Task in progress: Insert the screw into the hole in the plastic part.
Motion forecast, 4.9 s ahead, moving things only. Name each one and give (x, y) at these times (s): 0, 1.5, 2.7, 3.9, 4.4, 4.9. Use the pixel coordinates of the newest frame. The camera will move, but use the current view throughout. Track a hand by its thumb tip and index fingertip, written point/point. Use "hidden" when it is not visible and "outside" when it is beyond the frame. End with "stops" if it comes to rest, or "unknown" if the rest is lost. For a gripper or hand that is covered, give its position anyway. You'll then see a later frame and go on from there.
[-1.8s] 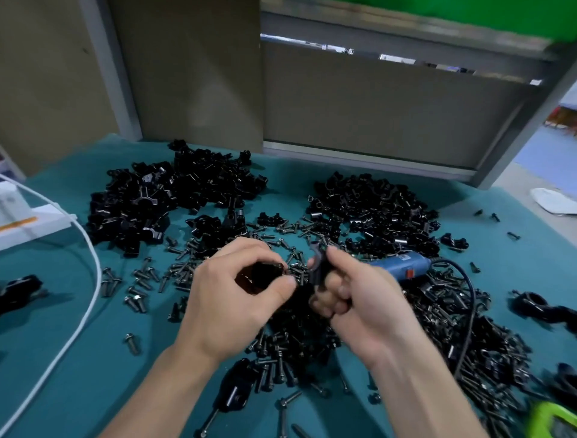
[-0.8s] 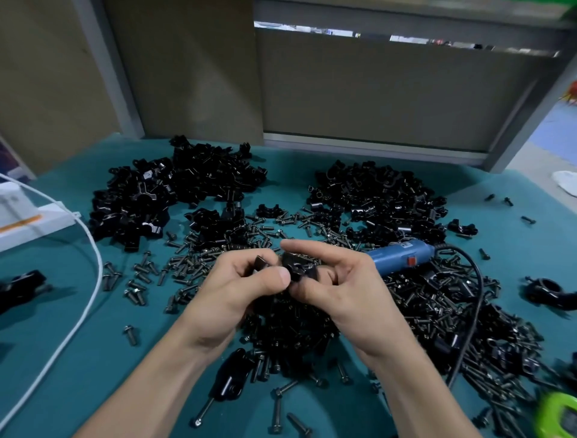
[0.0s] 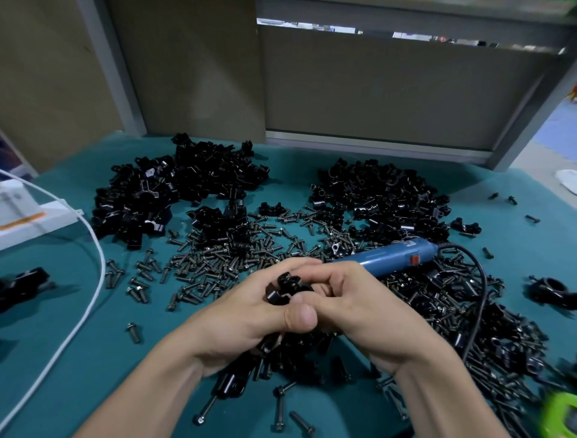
black plastic clamp body: (278, 294) (276, 292) (283, 299) (277, 251) (282, 256) (286, 263)
black plastic clamp cap: (292, 284) (285, 289) (290, 305) (283, 257) (288, 260) (296, 262)
metal screw: hidden hidden hidden hidden (329, 257) (310, 260)
left hand: (325, 313)/(328, 269) (319, 308)/(310, 254) (312, 356)/(310, 253) (273, 242)/(266, 227) (294, 262)/(289, 243) (302, 271)/(302, 246)
right hand: (289, 298)/(278, 297) (290, 326)/(275, 285) (290, 322)/(274, 283) (356, 297)/(335, 292) (328, 259)/(330, 245) (315, 265)/(317, 260)

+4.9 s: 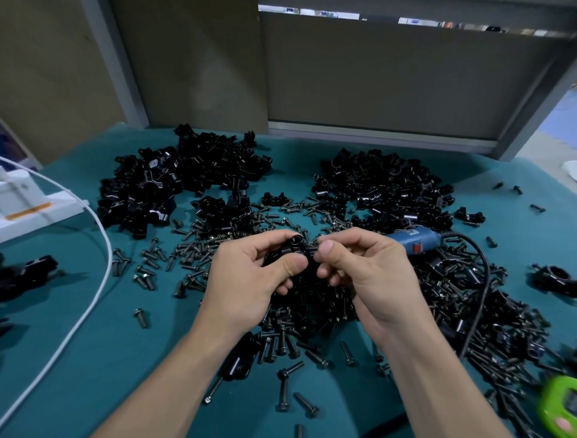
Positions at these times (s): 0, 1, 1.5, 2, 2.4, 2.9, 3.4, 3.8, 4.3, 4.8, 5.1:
black plastic clamp body: (288, 250) (284, 263) (283, 258) (283, 260) (283, 256) (280, 254) stops
metal screw: (312, 247) (312, 263) (314, 254) (309, 257) (307, 254) (305, 252) (303, 251) (298, 254) (301, 254) stops
left hand: (304, 258)/(304, 233) (315, 272)/(309, 248) (313, 274)/(305, 232) (314, 269)/(310, 237) (304, 267)/(308, 241) (303, 264)/(304, 235) (300, 259)/(301, 230) (302, 261)/(303, 238) (299, 259)/(299, 230) (297, 262)/(297, 234) (303, 264)/(297, 228)
right hand: (317, 251)/(319, 247) (313, 266)/(314, 268) (317, 257)/(321, 255) (308, 264)/(313, 262) (309, 242)/(313, 270) (311, 240)/(313, 274) (310, 239)/(307, 265) (304, 246)/(304, 265) (312, 251)/(305, 255) (304, 254)/(300, 255) (308, 246)/(305, 258)

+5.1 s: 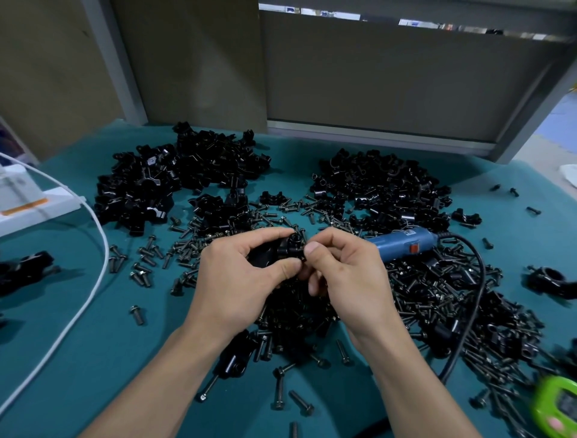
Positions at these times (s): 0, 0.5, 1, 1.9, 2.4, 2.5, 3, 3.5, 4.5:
black plastic clamp body: (273, 251) (276, 250) (278, 251) (278, 254) (277, 255) (276, 254) (277, 253) (273, 249) (245, 234)
black plastic clamp cap: (290, 247) (293, 246) (295, 248) (294, 249) (292, 251) (291, 249) (292, 248) (288, 243) (257, 231)
left hand: (300, 262)/(294, 226) (299, 256)/(301, 230) (299, 260)/(298, 232) (297, 261)/(306, 236) (298, 263)/(304, 237) (297, 263)/(305, 238) (299, 261)/(298, 231) (294, 256)/(288, 224) (257, 237)/(243, 208)
right hand: (305, 245)/(302, 257) (307, 243)/(307, 256) (311, 240)/(312, 265) (308, 237)/(313, 274) (304, 242)/(309, 273) (305, 236)/(311, 273) (299, 254)/(306, 270) (338, 219)/(322, 266) (376, 227)/(393, 230)

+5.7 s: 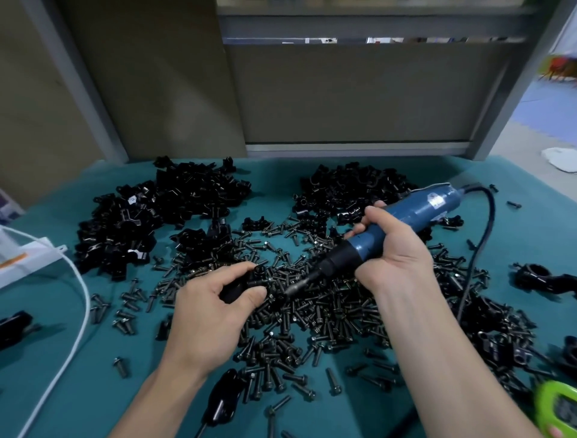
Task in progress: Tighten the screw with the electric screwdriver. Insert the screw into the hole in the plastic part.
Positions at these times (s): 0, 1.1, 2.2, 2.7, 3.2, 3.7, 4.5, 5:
black plastic clamp body: (242, 284) (241, 283) (254, 286) (249, 298) (236, 282) (235, 281) (248, 281) (267, 282)
black plastic clamp cap: (255, 278) (251, 277) (261, 281) (261, 294) (246, 276) (244, 278) (256, 279) (276, 283)
blue electric screwdriver: (379, 236) (359, 241) (361, 232) (376, 231) (344, 225) (320, 249) stops
metal screw: (269, 287) (260, 279) (260, 272) hidden hidden hidden hidden hidden
left hand: (264, 289)/(256, 261) (260, 289)/(248, 261) (269, 292)/(268, 278) (260, 305)/(272, 298) (239, 271)/(260, 273) (242, 279)/(255, 276) (257, 280)/(264, 272) (275, 295)/(281, 270)
right hand: (355, 209)/(370, 205) (343, 213)/(362, 212) (344, 207)/(367, 200) (376, 201)/(383, 192) (333, 222)/(353, 222) (337, 271)/(332, 281) (296, 292)/(288, 294) (304, 283)/(300, 269)

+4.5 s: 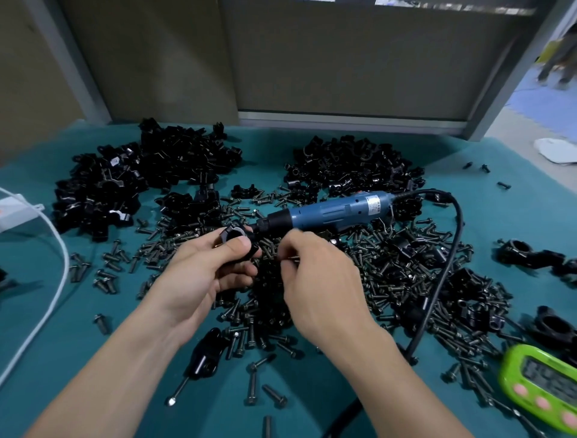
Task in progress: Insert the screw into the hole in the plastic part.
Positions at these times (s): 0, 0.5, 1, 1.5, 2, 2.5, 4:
black plastic clamp body: (237, 244) (256, 246) (259, 248) (262, 253) (261, 253) (261, 251) (203, 227)
black plastic clamp cap: (246, 242) (266, 247) (268, 250) (271, 254) (270, 253) (271, 251) (214, 224)
left hand: (247, 243)/(254, 237) (265, 259)/(272, 236) (267, 260)/(276, 238) (273, 264)/(280, 241) (273, 267)/(278, 240) (273, 266)/(279, 242) (218, 226)/(203, 203)
right hand: (286, 258)/(278, 259) (294, 248)/(291, 234) (281, 252)/(289, 259) (288, 255)/(286, 261) (282, 250)/(290, 273) (285, 255)/(287, 270) (318, 193)/(328, 215)

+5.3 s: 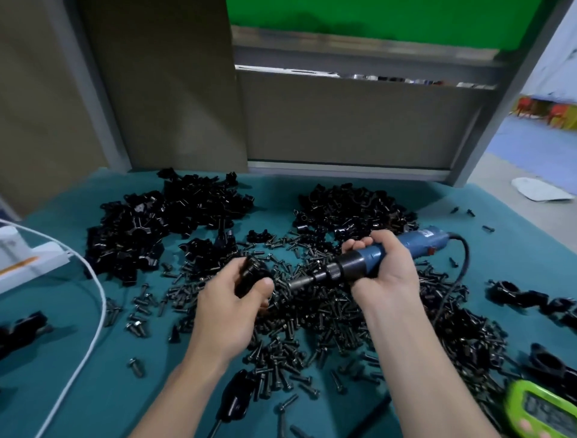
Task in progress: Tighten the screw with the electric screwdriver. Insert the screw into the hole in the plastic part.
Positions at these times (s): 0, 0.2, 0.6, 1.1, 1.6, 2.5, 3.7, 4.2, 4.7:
black plastic clamp body: (252, 275) (262, 282) (265, 285) (260, 291) (259, 293) (260, 292) (211, 272) (78, 295) outside
black plastic clamp cap: (261, 273) (270, 279) (274, 282) (269, 288) (268, 288) (268, 288) (221, 273) (91, 292) outside
blue electric screwdriver: (371, 258) (370, 250) (373, 245) (363, 253) (359, 257) (356, 256) (321, 286) (308, 291) (308, 291)
metal screw: (274, 285) (282, 283) (285, 286) (280, 292) (279, 297) (277, 303) hidden hidden hidden
left hand: (269, 279)/(267, 266) (276, 285)/(260, 251) (278, 292)/(279, 282) (273, 298)/(260, 277) (271, 293)/(255, 279) (270, 291)/(274, 297) (207, 259)/(227, 260) (60, 277)/(104, 286) outside
right hand: (360, 231)/(371, 238) (359, 224)/(371, 229) (355, 228)/(373, 223) (346, 233)/(360, 234) (342, 237)/(358, 237) (339, 237)/(355, 234) (310, 273)/(337, 263) (92, 306)/(91, 291) outside

